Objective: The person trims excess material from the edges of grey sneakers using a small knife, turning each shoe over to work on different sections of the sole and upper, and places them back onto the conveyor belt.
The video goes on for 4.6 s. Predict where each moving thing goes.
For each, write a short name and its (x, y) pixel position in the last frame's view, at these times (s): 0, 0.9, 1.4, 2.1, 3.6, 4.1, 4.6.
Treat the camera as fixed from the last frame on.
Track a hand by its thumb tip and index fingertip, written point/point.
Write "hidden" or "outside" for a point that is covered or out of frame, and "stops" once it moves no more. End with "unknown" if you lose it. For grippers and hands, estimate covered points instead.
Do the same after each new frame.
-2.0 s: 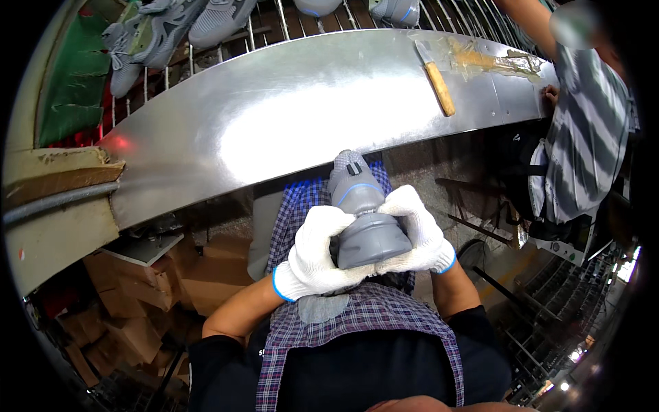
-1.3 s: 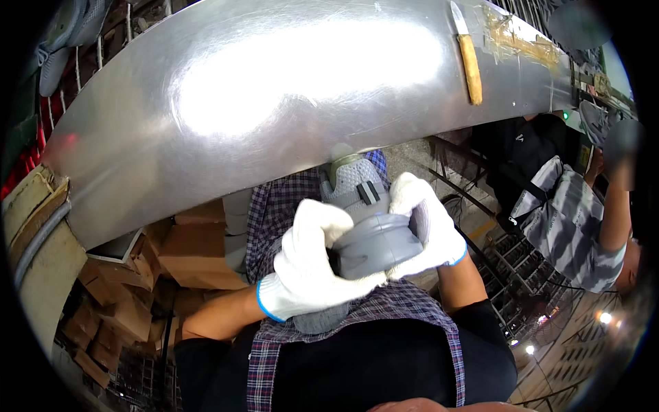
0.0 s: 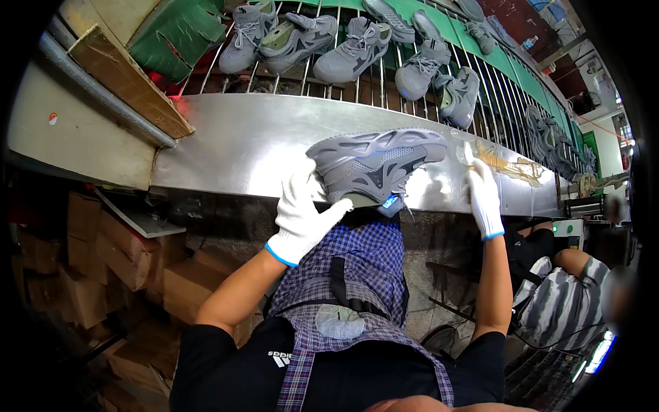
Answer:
grey sneaker with sole: (373, 165) (378, 152) (384, 154) (395, 147) (385, 173) (386, 173) (382, 168)
small wooden-handled knife: (471, 160) (353, 163) (379, 190) (363, 182) (429, 167) (435, 185) (421, 173)
left hand: (351, 209)/(315, 162) (348, 186)/(314, 110) (350, 186)/(330, 115) (347, 181)/(370, 113) (358, 182)/(369, 128) (362, 186)/(368, 136) (367, 182)/(368, 136)
right hand: (470, 182)/(471, 169) (355, 176)/(357, 151) (388, 212)/(387, 177) (364, 190)/(364, 168) (417, 179)/(424, 167) (430, 200)/(438, 195) (416, 184)/(421, 173)

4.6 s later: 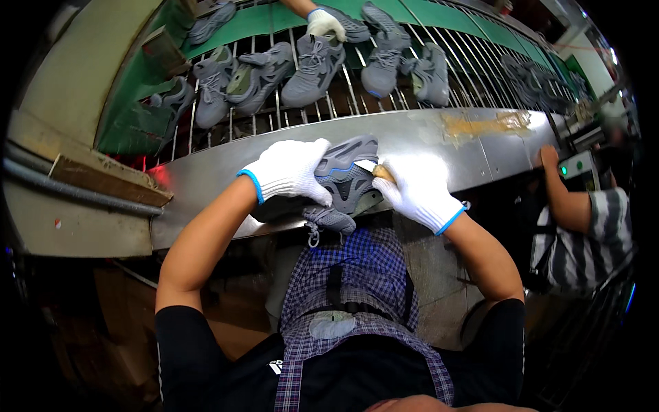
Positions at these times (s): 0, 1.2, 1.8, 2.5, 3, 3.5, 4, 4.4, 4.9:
grey sneaker with sole: (338, 180) (342, 174) (342, 181) (337, 180) (320, 179) (314, 184) (317, 197) (300, 200) (296, 189)
small wooden-handled knife: (378, 171) (391, 178) (377, 167) (371, 161) (361, 157) (355, 165) (371, 188) (381, 194) (334, 178)
left hand: (326, 199)/(317, 155) (341, 190)/(335, 123) (366, 173)/(352, 122) (364, 178)/(344, 121) (348, 169)/(334, 117) (345, 177)/(341, 128) (342, 194)/(353, 157) (340, 198)/(346, 178) (269, 165)/(273, 153)
right hand: (377, 183)/(382, 170) (385, 189)/(391, 184) (371, 173)/(373, 180) (368, 169)/(366, 185) (353, 167)/(343, 178) (356, 175)/(352, 191) (365, 195)/(361, 210) (387, 193)/(380, 209) (340, 190)/(346, 181)

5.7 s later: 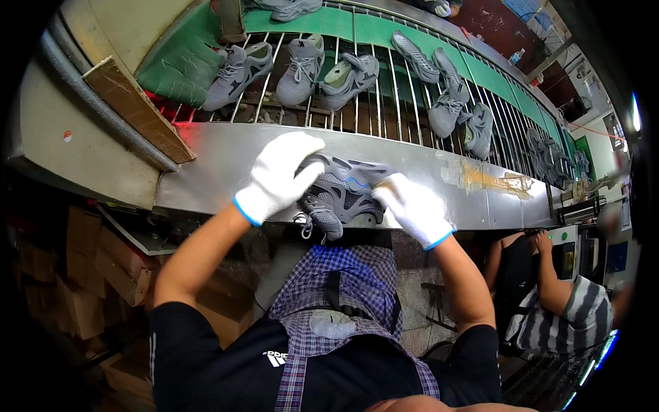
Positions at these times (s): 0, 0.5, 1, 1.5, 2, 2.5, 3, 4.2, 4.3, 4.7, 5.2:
grey sneaker with sole: (342, 191) (317, 180) (380, 163) (365, 228) (396, 193) (521, 160) (521, 155) (521, 155) (521, 155) hidden hidden
small wooden-handled knife: (379, 187) (431, 189) stops
grey rubber sole: (415, 57) (415, 57) (415, 57) (415, 57) (415, 57) (415, 57) (422, 59) (238, 164) (231, 169) stops
grey rubber sole: (447, 69) (447, 69) (447, 69) (447, 69) (447, 69) (447, 69) (460, 70) (327, 157) (327, 157) (324, 145) (328, 150)
grey laced sneaker upper: (448, 111) (448, 111) (448, 111) (448, 111) (448, 111) (448, 111) (448, 111) (448, 111) (448, 111) (466, 115) (478, 164)
left hand: (318, 170)/(319, 151) (344, 234)/(359, 224) (366, 196)/(364, 155) (369, 281)/(394, 266) (356, 210)/(376, 175) (411, 94)/(419, 78) (430, 90)/(433, 74) (276, 239)/(265, 208) (305, 233)/(294, 201) (323, 198)/(311, 175) (315, 193)/(307, 174)
right hand: (382, 193)/(391, 188) (376, 170)/(373, 165) (401, 183)/(424, 147) (415, 237)/(406, 221) (441, 219)/(415, 203) (528, 156)/(536, 159) (462, 99)/(463, 93) (393, 156)/(401, 128) (431, 143)/(440, 122) (451, 139)/(468, 125) (462, 212)/(474, 196)

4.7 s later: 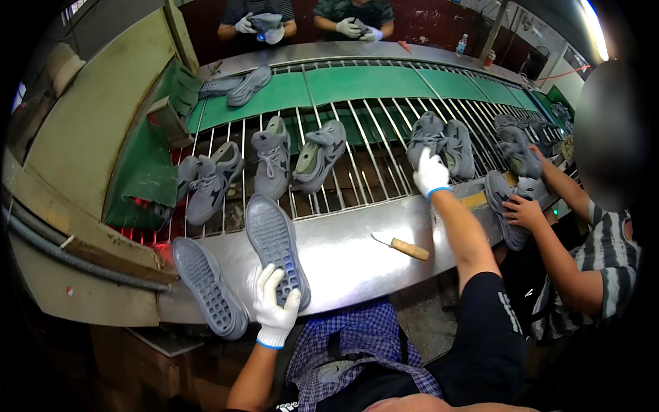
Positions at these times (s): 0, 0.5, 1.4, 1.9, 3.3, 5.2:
grey rubber sole: (277, 250) (283, 253) (287, 242) (297, 280) (332, 324) (386, 326)
grey laced sneaker upper: (425, 141) (444, 203) (438, 221) stops
grey laced sneaker upper: (458, 149) (458, 149) (491, 148) (513, 232) (388, 325) (402, 351)
left hand: (297, 291)/(280, 273) (289, 288)/(277, 273) (298, 289)/(287, 276) (297, 299)/(290, 292) (297, 260)/(315, 251) (379, 333)/(388, 310)
right hand: (419, 170)/(432, 148) (446, 250)/(455, 229) (474, 155)/(482, 151) (513, 259)/(493, 236) (406, 304)/(380, 310) (402, 332)/(376, 320)

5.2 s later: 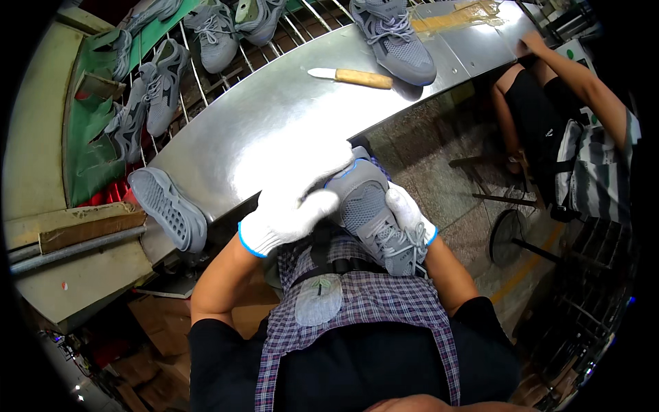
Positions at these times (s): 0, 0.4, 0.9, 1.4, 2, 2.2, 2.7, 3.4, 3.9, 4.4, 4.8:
grey rubber sole: (340, 180) (351, 176) (355, 164) (358, 171) (317, 204) (304, 185) (332, 194) (316, 177) (316, 178) (344, 213) (347, 227)
grey laced sneaker upper: (376, 216) (394, 203) (391, 194) (391, 198) (363, 203) (352, 201) (295, 228) (290, 214) (297, 219) (296, 246) (303, 252)
left hand: (338, 193)/(345, 158) (350, 202)/(342, 136) (347, 194)/(341, 149) (351, 199)/(341, 156) (312, 136)/(332, 114) (306, 184)/(295, 131) (275, 185)/(268, 150) (276, 181)/(267, 147) (269, 178)/(264, 146) (299, 226)/(274, 149) (304, 219)/(278, 164)
right hand: (384, 189)/(352, 179) (412, 173)/(372, 174) (421, 156)/(377, 156) (423, 160)/(380, 158) (372, 161)/(338, 168) (365, 166)/(335, 167) (353, 241)/(342, 191) (321, 186)/(302, 142) (337, 212)/(316, 179) (260, 161)/(244, 130) (268, 182)/(250, 149)

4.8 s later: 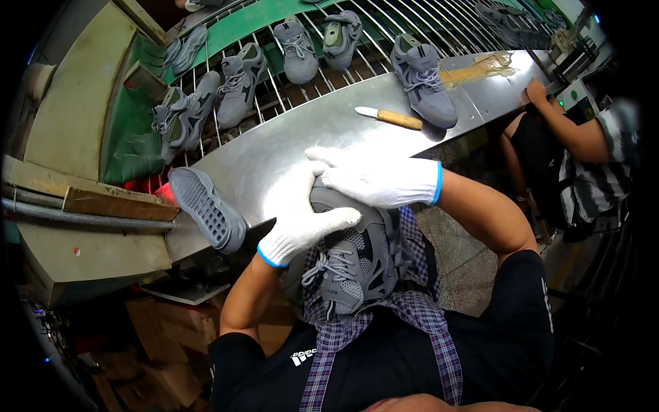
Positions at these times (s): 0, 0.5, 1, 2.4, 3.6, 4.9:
grey rubber sole: (391, 229) (387, 225) (395, 220) (387, 229) (334, 192) hidden
grey laced sneaker upper: (350, 252) (346, 249) (347, 245) (348, 247) (329, 236) (355, 247)
left hand: (356, 219)/(335, 173) (357, 219)/(331, 167) (361, 211)/(332, 161) (320, 171)/(326, 170) (289, 204)/(300, 187) (364, 260)/(343, 228)
right hand: (329, 182)/(312, 158) (341, 181)/(325, 168) (344, 164)/(350, 166) (344, 182)/(359, 184) (402, 215)/(382, 166) (357, 273)/(328, 202)

